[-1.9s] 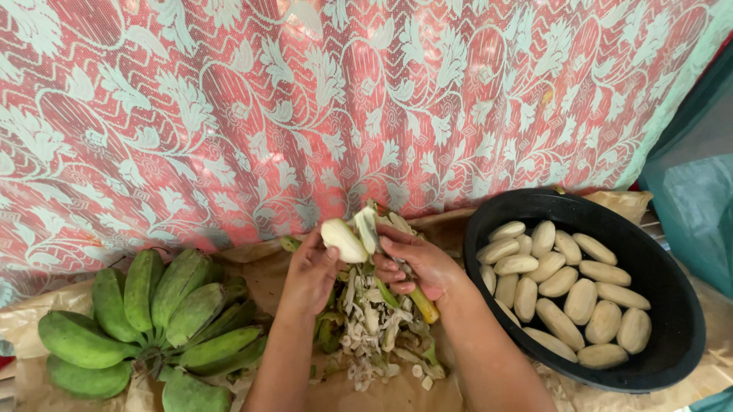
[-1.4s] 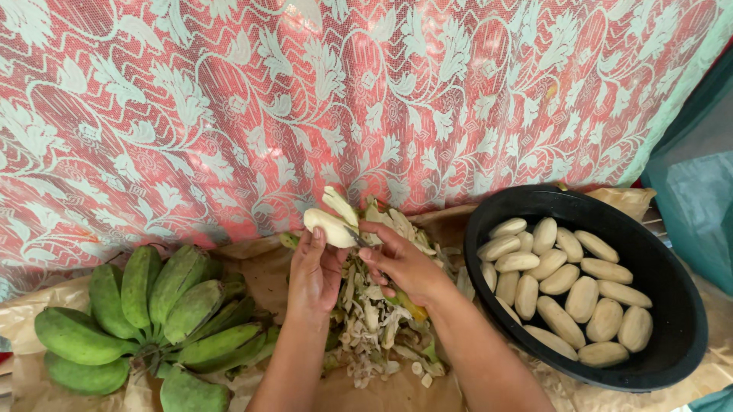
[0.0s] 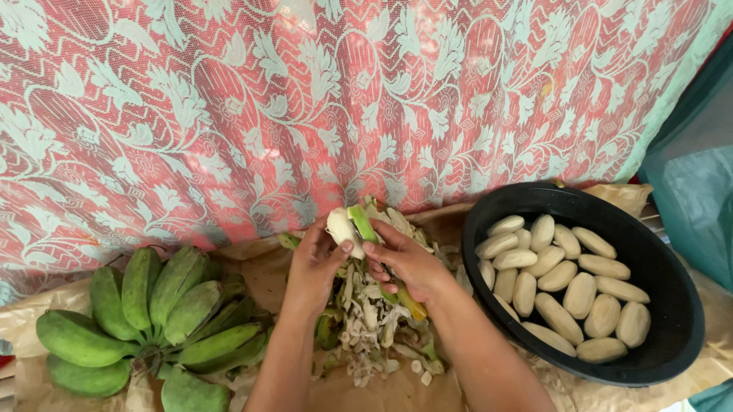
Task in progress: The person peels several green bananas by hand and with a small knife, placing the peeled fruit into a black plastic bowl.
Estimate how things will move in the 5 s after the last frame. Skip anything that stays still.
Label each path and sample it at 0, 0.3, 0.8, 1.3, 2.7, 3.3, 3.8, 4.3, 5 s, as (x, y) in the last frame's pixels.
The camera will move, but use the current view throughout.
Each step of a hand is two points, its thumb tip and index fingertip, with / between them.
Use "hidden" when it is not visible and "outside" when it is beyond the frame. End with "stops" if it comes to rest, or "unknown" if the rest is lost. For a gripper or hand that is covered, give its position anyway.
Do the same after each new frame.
pale peeled banana: (346, 233) (347, 234) (321, 225) (339, 232) (324, 225) (334, 233) (343, 250) (336, 235) (321, 229)
small yellow-handled knife: (396, 284) (397, 280) (396, 266) (381, 269) (377, 252) (379, 254) (385, 252) (391, 262) (361, 264)
left hand: (348, 243)/(340, 214) (352, 248)/(341, 216) (315, 237)/(313, 208) (341, 245)/(335, 215) (310, 231)/(314, 203) (319, 234)/(328, 208) (329, 243)/(344, 221) (321, 234)/(329, 211) (309, 235)/(307, 223)
right hand: (365, 245)/(357, 221) (371, 243)/(360, 225) (371, 248)/(392, 204) (357, 256)/(353, 220) (360, 266)/(363, 212) (357, 264)/(350, 219) (366, 262)/(355, 221) (381, 225)/(362, 226) (338, 270)/(342, 220)

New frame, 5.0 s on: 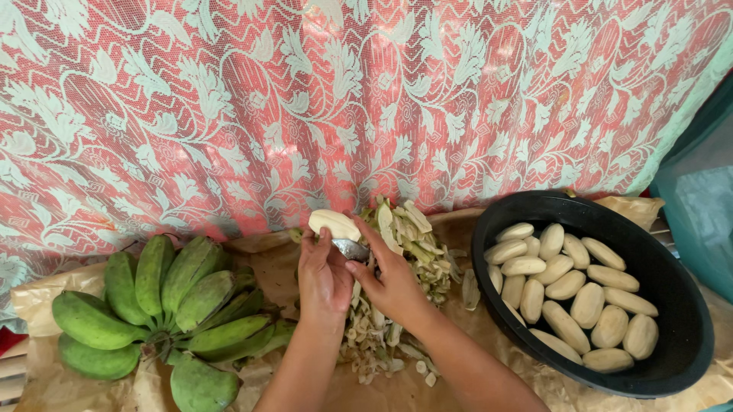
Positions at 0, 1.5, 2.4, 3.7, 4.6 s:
pale peeled banana: (333, 225) (336, 227) (356, 240) (347, 238) (349, 239)
small yellow-handled knife: (373, 262) (386, 265) (392, 261) (379, 271) (393, 253)
left hand: (322, 230)/(320, 218) (323, 228)/(325, 205) (341, 235)/(352, 212) (332, 227)/(347, 213) (333, 227)/(347, 210)
right hand: (350, 267)/(357, 217) (363, 276)/(358, 230) (373, 274)/(367, 217) (366, 289)/(361, 222) (370, 265)/(364, 221)

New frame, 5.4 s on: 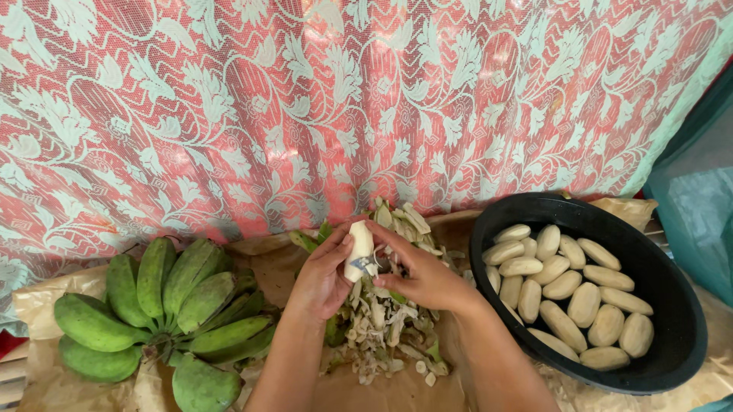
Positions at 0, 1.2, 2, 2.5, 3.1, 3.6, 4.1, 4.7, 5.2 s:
small yellow-handled knife: (391, 265) (397, 254) (406, 252) (407, 254) (392, 262) (404, 249) (402, 252) (400, 251) (396, 262)
left hand: (347, 236)/(363, 221) (350, 240)/(365, 224) (359, 247)/(371, 236) (361, 250)/(370, 237) (347, 234)/(361, 224) (353, 241)/(366, 228) (341, 230)/(362, 223) (351, 235)/(367, 224) (352, 236)/(366, 225)
right hand: (378, 283)/(373, 226) (379, 268)/(374, 221) (391, 262)/(384, 237) (391, 264)/(381, 238) (376, 277)/(375, 222) (385, 255)/(379, 230) (385, 264)/(378, 223) (376, 262)/(372, 222) (378, 274)/(378, 225)

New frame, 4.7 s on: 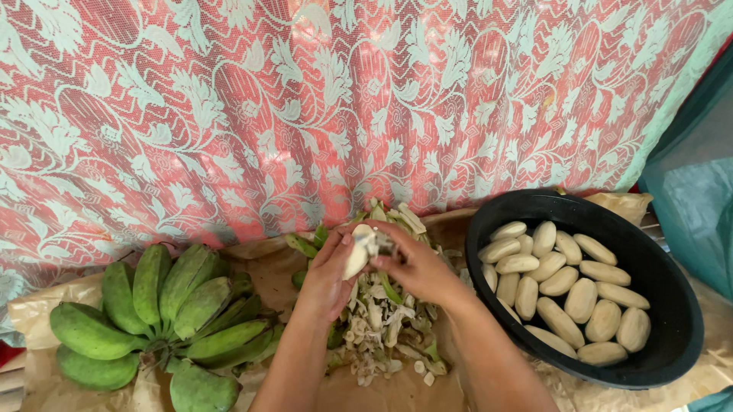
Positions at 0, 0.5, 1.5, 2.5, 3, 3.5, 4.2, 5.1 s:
small yellow-handled knife: (395, 251) (391, 262) (403, 243) (390, 254) (395, 253) (409, 266) (381, 262) (389, 256)
left hand: (346, 236)/(362, 225) (347, 237)/(361, 226) (334, 230)/(349, 222) (327, 231)/(352, 225) (338, 234)/(358, 222) (337, 234)/(360, 228) (329, 231)/(352, 228) (327, 232)/(348, 228)
right hand: (371, 262)/(366, 222) (374, 275)/(373, 226) (384, 245)/(389, 203) (364, 265)/(367, 209) (372, 267)/(371, 217) (383, 251)/(372, 228) (359, 276)/(365, 214) (364, 268)/(379, 200)

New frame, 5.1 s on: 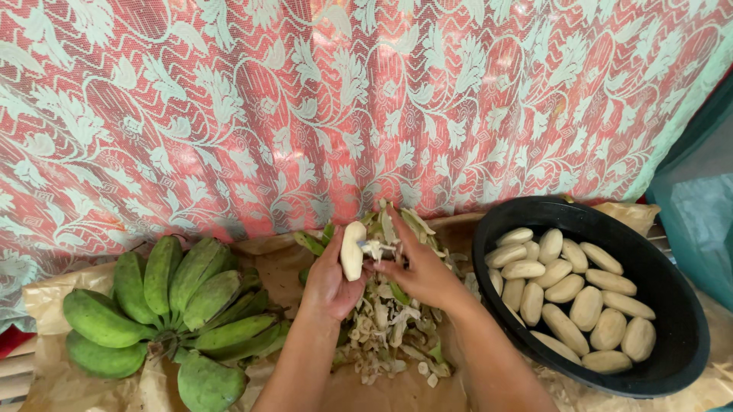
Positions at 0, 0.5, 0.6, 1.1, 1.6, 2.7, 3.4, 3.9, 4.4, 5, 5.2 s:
pale peeled banana: (353, 251) (350, 248) (348, 246) (337, 244) (342, 244) (354, 257) (347, 251) (355, 229) (358, 224) (349, 243) (346, 245)
small yellow-handled knife: (397, 255) (391, 264) (386, 278) (389, 289) (386, 277) (392, 259) (392, 265) (412, 246) (397, 253) (383, 262) (392, 258)
left hand: (336, 229)/(356, 226) (333, 231)/(348, 223) (330, 229)/(348, 225) (322, 226)/(336, 221) (326, 225)/(342, 222) (345, 231)/(366, 227) (328, 222)/(354, 226) (327, 221)/(341, 214) (346, 240)/(331, 224) (340, 266)/(322, 251) (339, 267)/(321, 253)
right hand: (372, 266)/(388, 199) (372, 283)/(374, 219) (369, 295)/(364, 227) (373, 302)/(363, 242) (367, 290)/(368, 234) (370, 272)/(368, 224) (369, 279)/(366, 217) (388, 241)/(409, 198) (373, 257)/(385, 205) (362, 272)/(369, 222) (367, 260)/(369, 224)

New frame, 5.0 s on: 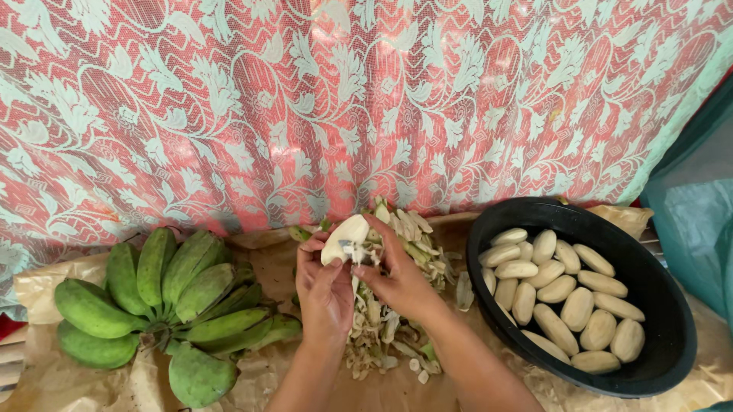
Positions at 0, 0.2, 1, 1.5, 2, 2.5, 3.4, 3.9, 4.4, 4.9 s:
pale peeled banana: (345, 239) (342, 241) (344, 230) (537, 289) stops
small yellow-handled knife: (378, 259) (387, 256) (398, 259) (396, 256) (394, 254) (399, 275) (404, 277) (430, 250) (370, 258) (386, 267)
single green banana: hidden hidden hidden (320, 269) (316, 256) (361, 240) (358, 251) (286, 228) (331, 224) (345, 234)
left hand: (336, 260)/(319, 245) (335, 262)/(318, 247) (340, 242)/(323, 229) (468, 238)/(462, 217) (322, 262)/(299, 242) (354, 247)/(355, 235) (373, 276)/(360, 238) (286, 237)/(286, 209) (320, 227)/(333, 220) (349, 238)/(348, 231)
right hand: (357, 268)/(365, 219) (363, 257)/(365, 221) (380, 231)/(376, 218) (386, 233)/(388, 206) (373, 255)/(381, 233) (373, 259)/(364, 230) (383, 239)/(383, 248) (421, 206)/(420, 219) (349, 259)/(366, 214) (373, 231)/(372, 226)

